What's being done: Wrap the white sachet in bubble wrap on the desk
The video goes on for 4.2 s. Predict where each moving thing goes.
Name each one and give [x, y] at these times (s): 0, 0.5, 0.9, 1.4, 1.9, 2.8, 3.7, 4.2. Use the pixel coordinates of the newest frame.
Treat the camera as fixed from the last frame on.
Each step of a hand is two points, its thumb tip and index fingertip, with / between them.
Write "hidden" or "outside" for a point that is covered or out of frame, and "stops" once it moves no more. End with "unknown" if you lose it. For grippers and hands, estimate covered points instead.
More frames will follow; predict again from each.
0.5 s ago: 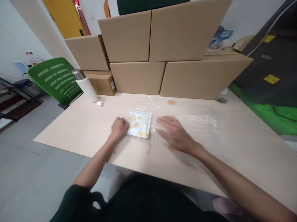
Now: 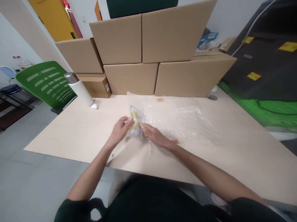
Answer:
white sachet with yellow circles: [136, 123] [161, 122] [158, 124] [183, 127] [188, 119] [185, 133] [171, 122] [171, 124]
clear bubble wrap sheet: [169, 121] [175, 116] [178, 118] [190, 118] [189, 113] [191, 137] [173, 126] [172, 127]
left hand: [132, 118]/[132, 124] [166, 132]/[165, 127] [155, 126]/[149, 117] [180, 122]/[180, 114] [203, 136]/[202, 126] [173, 114]/[176, 111] [167, 129]/[162, 111] [166, 138]/[162, 113]
right hand: [141, 126]/[137, 129] [170, 123]/[167, 120] [162, 124]/[159, 125] [184, 117]/[174, 117] [208, 121]/[205, 120] [196, 120]/[192, 114] [174, 134]/[175, 114] [177, 137]/[175, 114]

